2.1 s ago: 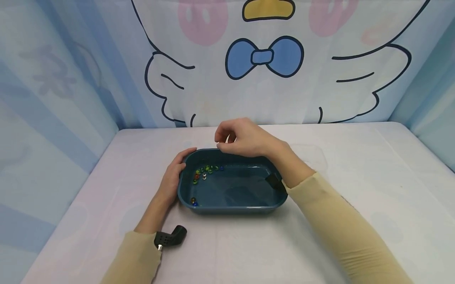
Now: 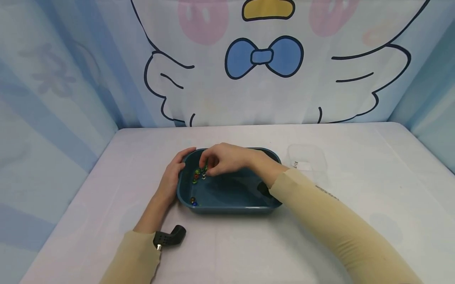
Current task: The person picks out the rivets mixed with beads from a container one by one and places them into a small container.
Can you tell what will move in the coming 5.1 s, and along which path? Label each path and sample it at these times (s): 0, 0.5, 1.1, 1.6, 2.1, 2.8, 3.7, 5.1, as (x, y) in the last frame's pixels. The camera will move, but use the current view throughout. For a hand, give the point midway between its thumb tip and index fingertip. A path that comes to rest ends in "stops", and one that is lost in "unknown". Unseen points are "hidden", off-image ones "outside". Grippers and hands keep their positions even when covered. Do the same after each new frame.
small silver rivet: (204, 177) (204, 177) (204, 177) (205, 180) (211, 185) (211, 185) (211, 176) (209, 164)
right hand: (207, 171) (206, 174) (206, 176) (208, 180) (213, 184) (213, 184) (215, 175) (213, 163)

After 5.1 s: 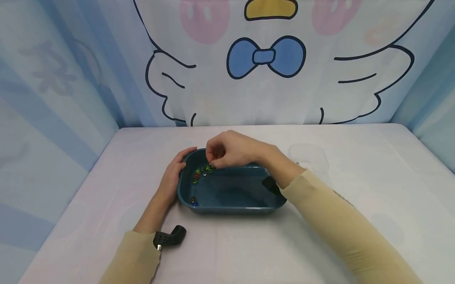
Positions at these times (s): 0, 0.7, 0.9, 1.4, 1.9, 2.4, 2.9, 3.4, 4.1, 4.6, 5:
small silver rivet: (210, 164) (221, 159) (225, 159) (240, 157) (254, 156) (271, 149) (283, 148) (294, 149) (300, 153) hidden hidden
right hand: (215, 163) (225, 159) (229, 159) (243, 156) (257, 155) (274, 150) (286, 149) (296, 150) (302, 154) stops

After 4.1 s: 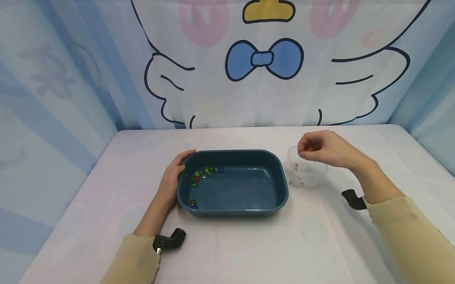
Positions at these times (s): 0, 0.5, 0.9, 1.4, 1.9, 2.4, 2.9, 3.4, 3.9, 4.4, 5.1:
right hand: (301, 155) (300, 154) (299, 152) (293, 148) (276, 141) (260, 137) (238, 137) (224, 141) (213, 151) (206, 159) (204, 164)

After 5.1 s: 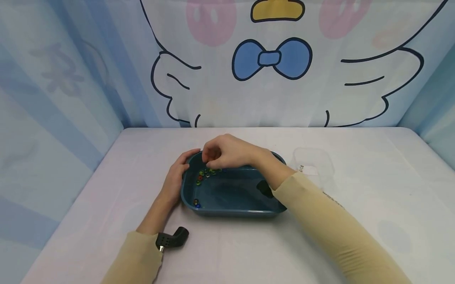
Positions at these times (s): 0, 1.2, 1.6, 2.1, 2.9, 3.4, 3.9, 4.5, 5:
right hand: (209, 164) (211, 172) (211, 176) (211, 178) (215, 182) stops

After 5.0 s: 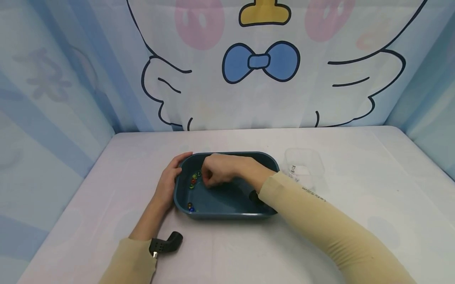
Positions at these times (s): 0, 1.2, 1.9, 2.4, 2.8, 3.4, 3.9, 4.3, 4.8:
small silver rivet: hidden (201, 179) (200, 165) (202, 158) (212, 153) (234, 156) (247, 159) (260, 159) (280, 158)
right hand: (210, 185) (204, 178) (203, 164) (205, 159) (216, 154) (234, 158) (246, 161) (260, 161) (283, 160)

